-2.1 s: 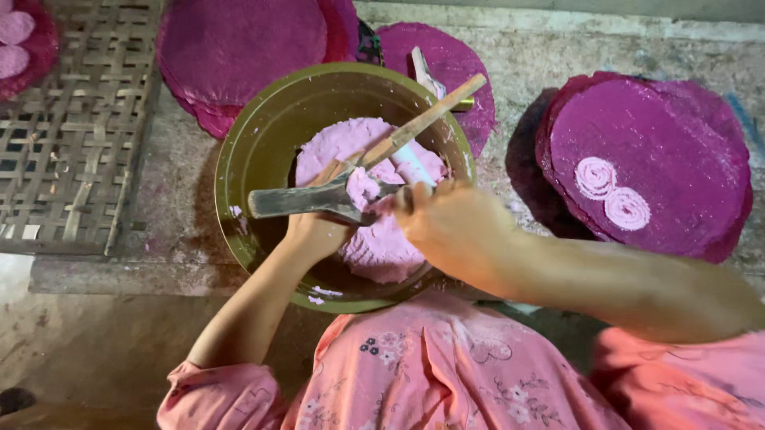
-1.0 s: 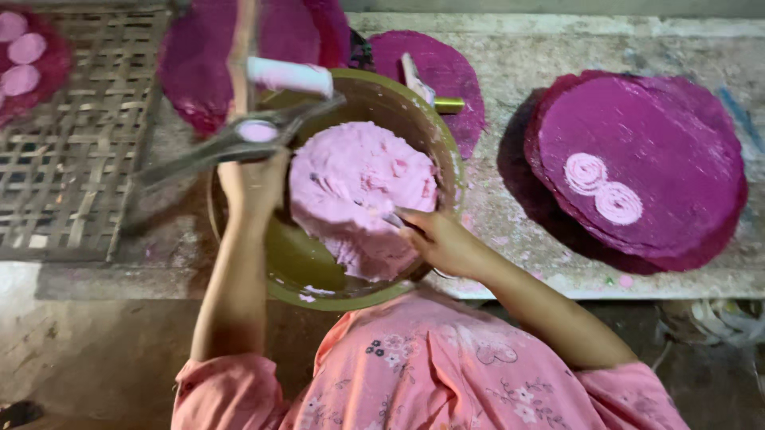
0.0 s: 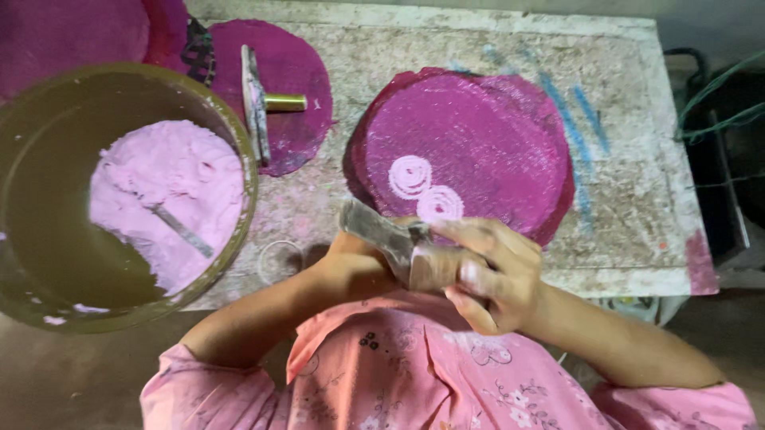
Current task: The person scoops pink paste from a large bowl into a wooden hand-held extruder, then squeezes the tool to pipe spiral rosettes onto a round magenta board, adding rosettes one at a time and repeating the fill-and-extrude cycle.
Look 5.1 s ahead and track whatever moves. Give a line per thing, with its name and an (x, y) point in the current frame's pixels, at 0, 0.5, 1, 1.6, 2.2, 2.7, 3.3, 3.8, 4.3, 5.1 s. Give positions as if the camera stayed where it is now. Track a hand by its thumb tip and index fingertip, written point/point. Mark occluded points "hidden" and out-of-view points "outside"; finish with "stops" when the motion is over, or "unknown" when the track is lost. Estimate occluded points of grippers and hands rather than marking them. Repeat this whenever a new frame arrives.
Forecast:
wooden extruder barrel with orange can nozzle: (388, 239) (502, 122) (514, 123) (435, 170) (434, 176) (419, 159) (436, 152) (475, 111) (513, 91) (430, 139)
brown wooden plunger with white piston: (442, 268) (580, 154) (582, 130) (508, 143) (483, 146) (452, 135) (477, 120) (529, 95) (587, 78) (472, 113)
stack of round magenta mesh boards: (461, 161) (458, 159) (474, 154) (470, 122) stops
left hand: (422, 283)/(438, 249) (437, 91)/(428, 40) (397, 150)/(383, 133) (455, 168)/(480, 150) (371, 84)/(397, 56) (352, 66)/(366, 55) (355, 43)/(381, 31) (426, 159)/(428, 135) (287, 136)/(293, 135) (361, 42)/(382, 36)
right hand: (444, 292)/(451, 260) (578, 238)/(524, 176) (576, 202)/(531, 167) (569, 181)/(552, 92) (530, 180)/(489, 216) (497, 162)/(489, 198) (520, 152)/(510, 200) (555, 113)/(509, 127) (614, 96)/(532, 130) (511, 143)/(484, 173)

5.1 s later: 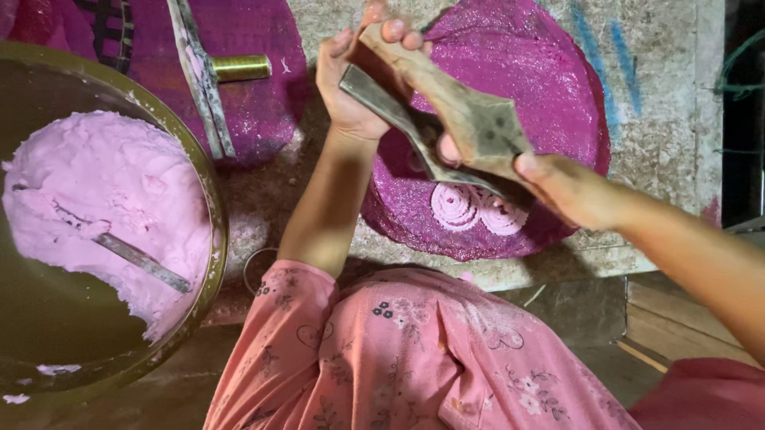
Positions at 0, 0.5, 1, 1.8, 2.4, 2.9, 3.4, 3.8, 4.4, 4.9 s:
wooden extruder barrel with orange can nozzle: (433, 158) (421, 143) (433, 130) (404, 152) (446, 127) (474, 167) (527, 149) (561, 126) (426, 206) (412, 168)
brown wooden plunger with white piston: (484, 129) (472, 114) (490, 101) (460, 122) (504, 89) (574, 127) (614, 153) (661, 128) (482, 172) (452, 140)
left hand: (341, 32)/(372, 26) (316, 11)/(349, 6) outside (278, 5)/(326, 10) outside outside (411, 180)/(425, 129) (333, 176)/(340, 163) (269, 63)/(368, 30) (304, 39)/(342, 50)
right hand: (527, 163)/(487, 178) (509, 148)/(512, 190) (532, 140)/(512, 181) (510, 156)/(495, 200) (559, 125)/(529, 173) (633, 179)/(590, 229) (662, 207)/(571, 177) (710, 185)/(576, 148) (536, 189)/(478, 208) (495, 164)/(477, 186)

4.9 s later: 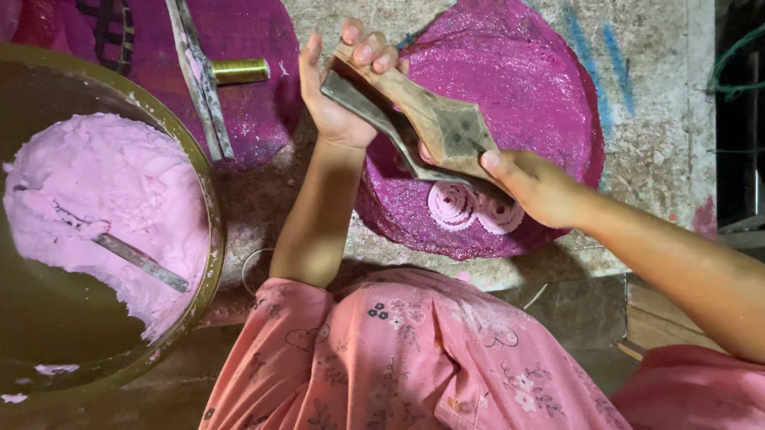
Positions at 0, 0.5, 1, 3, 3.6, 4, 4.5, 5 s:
wooden extruder barrel with orange can nozzle: (416, 161) (411, 164) (402, 153) (599, 231) (560, 243) (559, 253) (551, 246) (549, 239)
brown wooden plunger with white piston: (454, 134) (455, 135) (445, 123) (677, 101) (584, 95) (574, 120) (558, 126) (556, 123)
left hand: (312, 37)/(348, 46) (293, 34)/(335, 41) (277, 21)/(328, 29) (156, 218)/(159, 208) (504, 325)/(566, 329) (507, 334)/(548, 330) (511, 335)/(542, 346) (503, 337)/(541, 319)
right hand: (496, 157)/(478, 180) (500, 156)/(490, 193) (489, 151)/(476, 187) (563, 273)/(527, 306) (516, 278)/(475, 314) (512, 282)/(470, 319) (506, 273)/(464, 316) (504, 262)/(462, 310)

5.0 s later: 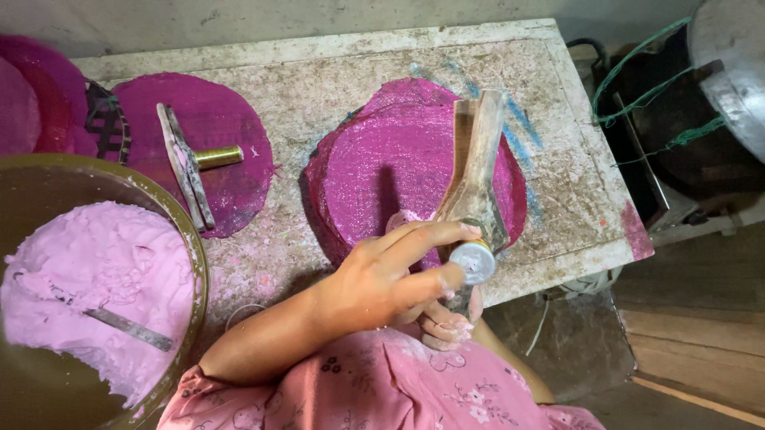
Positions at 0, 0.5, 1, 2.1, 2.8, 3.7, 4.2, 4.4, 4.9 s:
wooden extruder barrel with orange can nozzle: (473, 225) (451, 224) (442, 174) (375, 195) (357, 184) (356, 208) (360, 166) (334, 193) (406, 203)
brown wooden plunger with white piston: (461, 143) (476, 205) (470, 167) (398, 168) (384, 159) (382, 181) (385, 144) (359, 168) (431, 181)
left hand: (451, 306)/(466, 272) (352, 265)/(323, 227) (241, 313)/(215, 284) (287, 121)/(308, 125) (258, 101)/(289, 106) (256, 127)/(285, 130) (267, 83)/(294, 88) (233, 109)/(263, 115) (324, 120)/(348, 125)
right hand: (456, 263)/(427, 308) (459, 240)/(431, 282) (467, 203)/(422, 230) (428, 185)/(442, 216) (416, 175)/(426, 208) (416, 192)/(429, 232) (411, 157)/(424, 183) (392, 181)/(409, 214) (463, 196)/(477, 234)

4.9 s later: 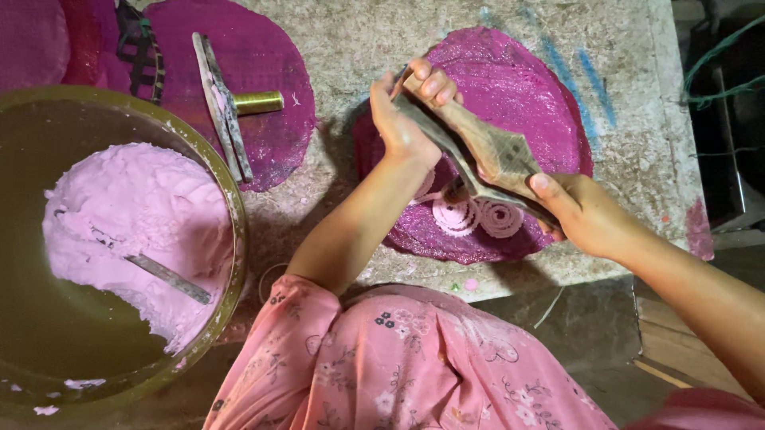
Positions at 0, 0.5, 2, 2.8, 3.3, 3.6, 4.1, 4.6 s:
wooden extruder barrel with orange can nozzle: (469, 179) (479, 174) (543, 152) (539, 143) (205, 200) (97, 158) (92, 145) (80, 311)
brown wooden plunger with white piston: (502, 158) (511, 152) (579, 155) (580, 148) (229, 160) (104, 123) (102, 114) (150, 345)
left hand: (388, 72)/(416, 81) (408, 49)/(438, 64) (429, 150)/(437, 127) (192, 224)/(143, 184) outside/(50, 83) outside (120, 198)/(80, 140) (84, 382)/(132, 302)
right hand: (536, 179)/(540, 221) (540, 174)/(533, 206) (592, 193)/(540, 181) (588, 204)/(524, 189) (289, 188)/(284, 187) (153, 154)/(205, 108) (131, 166)/(168, 129) (160, 336)/(193, 307)

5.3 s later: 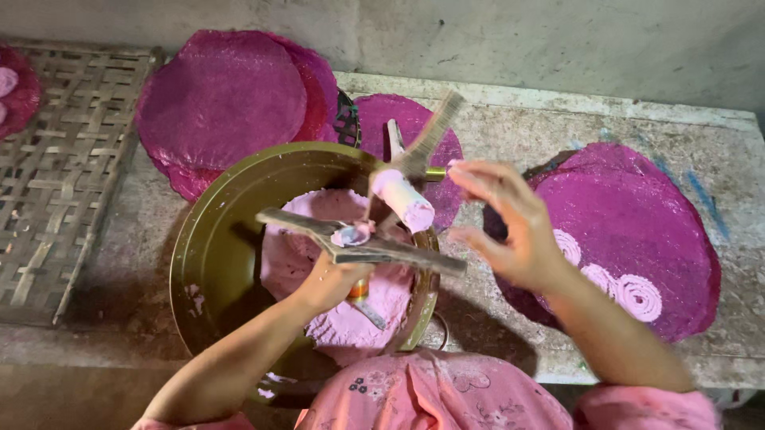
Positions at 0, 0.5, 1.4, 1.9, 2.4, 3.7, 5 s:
wooden extruder barrel with orange can nozzle: (356, 245) (326, 220) (320, 243) (343, 256) (335, 256) (338, 238) (338, 238)
brown wooden plunger with white piston: (406, 179) (342, 152) (369, 166) (462, 123) (425, 127) stops
paste-stained extruder barrel with gold nozzle: (433, 174) (433, 174) (433, 174) (433, 174) (420, 162) (346, 340) (364, 260)
paste-stained wooden plunger: (394, 141) (394, 141) (394, 141) (394, 141) (402, 161) (403, 375) (382, 179)
left hand: (374, 263)/(380, 252) (357, 226)/(353, 210) (344, 261)/(348, 240) (353, 278)/(359, 261) (342, 277)/(345, 265) (365, 362)/(392, 333) (374, 279)/(372, 260)
right hand: (449, 235)/(454, 177) (411, 212)/(412, 200) (425, 184)/(417, 141) (494, 93)/(467, 86) (398, 171)/(413, 154) (456, 371)/(456, 353) (410, 219)/(391, 194)

